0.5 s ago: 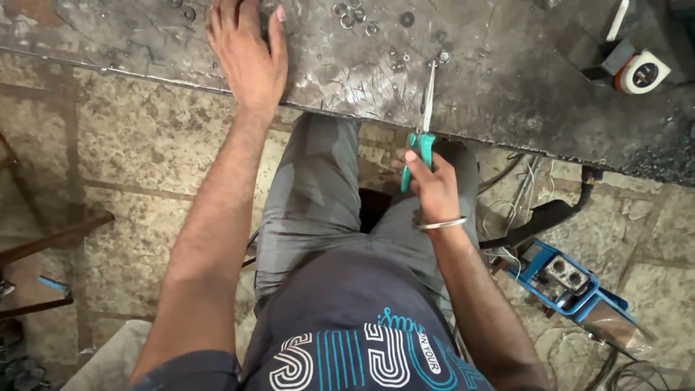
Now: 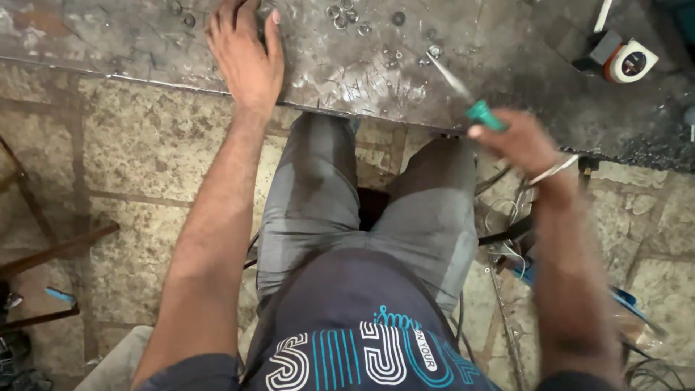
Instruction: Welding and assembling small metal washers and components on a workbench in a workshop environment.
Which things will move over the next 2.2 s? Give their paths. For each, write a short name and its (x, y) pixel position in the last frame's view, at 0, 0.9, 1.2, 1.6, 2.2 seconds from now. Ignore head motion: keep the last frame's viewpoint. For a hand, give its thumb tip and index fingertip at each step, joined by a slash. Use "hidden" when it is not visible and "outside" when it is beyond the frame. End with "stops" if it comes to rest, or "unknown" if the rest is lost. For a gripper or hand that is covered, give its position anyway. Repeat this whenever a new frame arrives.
green-handled needle-nose pliers: (474, 105) (438, 129) (440, 124) (453, 110) (537, 82)
right hand: (472, 133)/(478, 136) (431, 151)/(422, 147) (428, 145)/(421, 146) (439, 136)/(440, 144) (515, 111)/(540, 107)

